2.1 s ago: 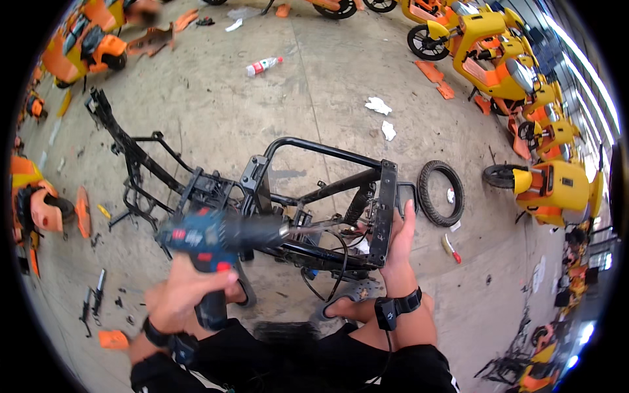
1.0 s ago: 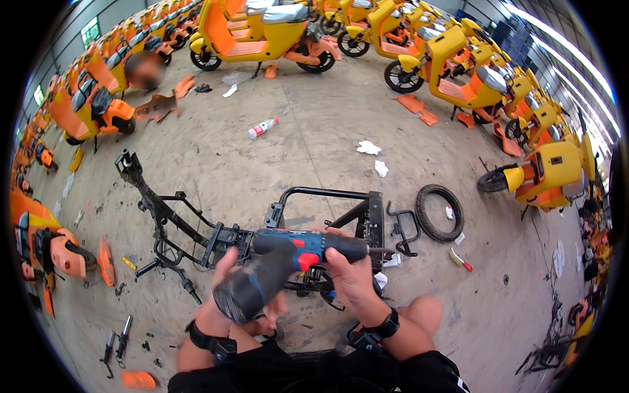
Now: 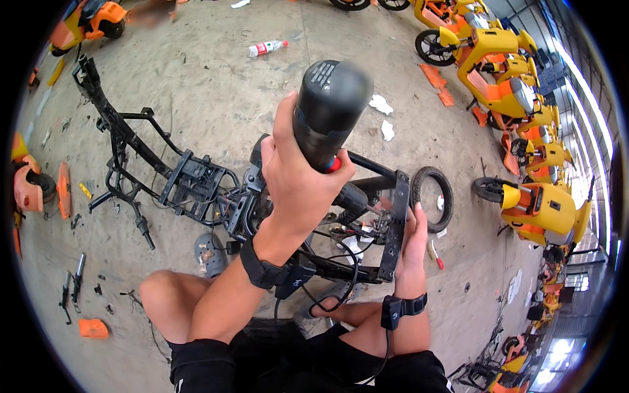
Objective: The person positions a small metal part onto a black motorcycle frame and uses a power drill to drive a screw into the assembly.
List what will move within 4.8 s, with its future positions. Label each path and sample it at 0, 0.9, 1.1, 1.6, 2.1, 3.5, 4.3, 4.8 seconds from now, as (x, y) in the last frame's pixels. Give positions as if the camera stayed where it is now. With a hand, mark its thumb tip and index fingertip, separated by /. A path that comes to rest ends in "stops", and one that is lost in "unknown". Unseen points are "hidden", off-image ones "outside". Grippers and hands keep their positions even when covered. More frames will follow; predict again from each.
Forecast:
blue and black cordless drill: (322, 142) (340, 137) (339, 139) (337, 142) (321, 147) (335, 148) (342, 150) (337, 152)
left hand: (337, 155)/(293, 98) (346, 149)/(324, 100) (345, 150)/(322, 102) (347, 155)/(323, 108) (338, 148)/(302, 100) (349, 156)/(315, 113) (352, 164)/(322, 116) (349, 165)/(321, 117)
right hand: (418, 204)/(394, 196) (408, 203)/(388, 198) (409, 203)/(388, 199) (410, 203)/(387, 199) (416, 207)/(409, 195) (410, 211)/(394, 206) (405, 209)/(386, 207) (405, 210)/(387, 206)

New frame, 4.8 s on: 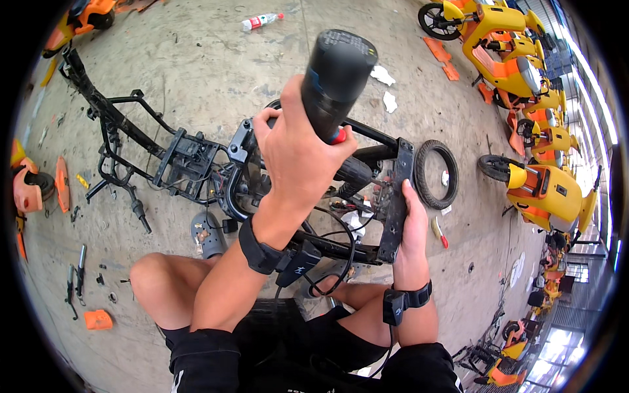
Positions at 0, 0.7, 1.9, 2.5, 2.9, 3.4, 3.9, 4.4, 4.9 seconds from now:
blue and black cordless drill: (329, 116) (319, 112) (315, 111) (311, 114) (311, 116) (233, 132) (161, 233) (172, 231) (190, 255)
left hand: (344, 132)/(309, 76) (338, 125)/(302, 72) (335, 124)/(300, 80) (332, 127)/(294, 82) (340, 134)/(303, 92) (235, 101)/(190, 90) (153, 219)/(149, 205) (155, 210)/(178, 205) (173, 227)/(207, 217)
right hand: (409, 184)/(389, 179) (409, 184)/(390, 179) (409, 182)/(386, 179) (409, 183)/(386, 180) (406, 185)/(384, 181) (393, 182)/(381, 181) (405, 175)/(376, 174) (452, 233)/(444, 225) (226, 299)/(222, 258)

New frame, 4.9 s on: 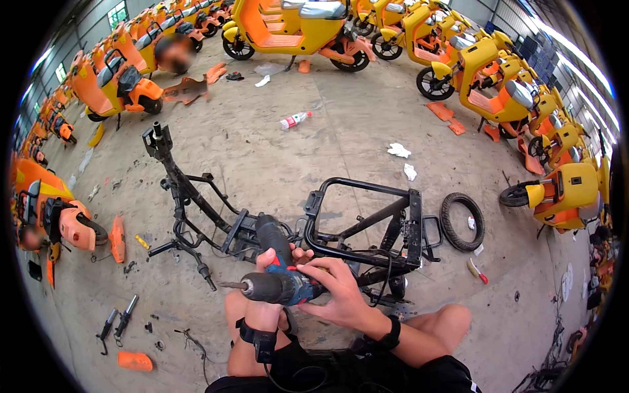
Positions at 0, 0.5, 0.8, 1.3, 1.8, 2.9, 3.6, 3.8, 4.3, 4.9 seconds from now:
blue and black cordless drill: (280, 270) (289, 264) (293, 262) (267, 259) (251, 255) (257, 256) (281, 219) (333, 186) (365, 191) (363, 193)
left hand: (270, 251)/(292, 248) (287, 251)/(294, 252) (287, 249)/(292, 252) (262, 243)/(258, 243) (249, 240)/(236, 242) (256, 242)/(243, 242) (299, 207)/(263, 202) (356, 188)/(316, 168) (373, 199)/(348, 173) (372, 198)/(347, 174)
right hand: (303, 305)/(305, 266) (307, 301)/(309, 267) (310, 299)/(308, 263) (411, 205)/(427, 181) (414, 219)/(436, 183) (417, 218)/(433, 186) (439, 221)/(427, 220) (427, 222)/(410, 221) (416, 231)/(402, 231) (415, 231)/(402, 231)

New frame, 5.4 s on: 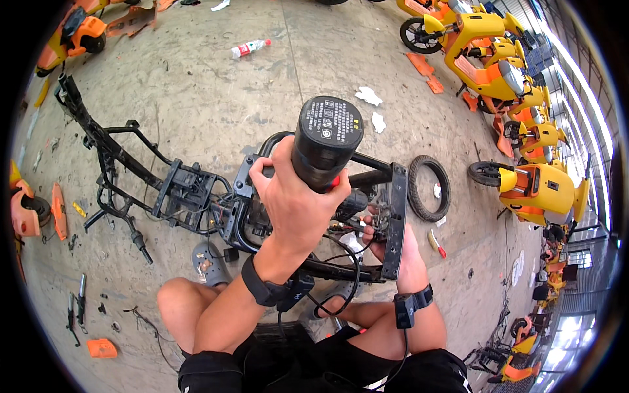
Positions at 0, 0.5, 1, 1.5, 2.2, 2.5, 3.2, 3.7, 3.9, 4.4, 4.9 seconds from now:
blue and black cordless drill: (321, 165) (322, 164) (318, 166) (306, 173) (304, 167) (304, 165) (308, 163) (308, 159) (314, 156) (159, 201) (127, 203)
left hand: (337, 172)/(298, 136) (337, 172)/(303, 135) (335, 172)/(301, 141) (329, 173)/(291, 147) (329, 169)/(288, 143) (330, 168)/(291, 141) (334, 167)/(294, 143) (336, 165)/(297, 138) (340, 165)/(295, 133) (161, 158)/(154, 164) (107, 172)/(107, 182)

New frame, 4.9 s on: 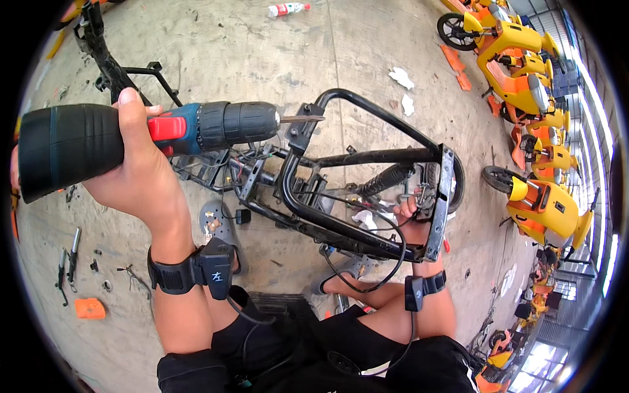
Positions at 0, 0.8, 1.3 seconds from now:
blue and black cordless drill: (152, 135) (164, 128) (161, 130)
left hand: (134, 89)/(129, 105) (151, 82)/(146, 97) (150, 83)/(141, 94)
right hand: (432, 198)/(416, 189) (433, 200)/(410, 201) (434, 205)/(408, 206)

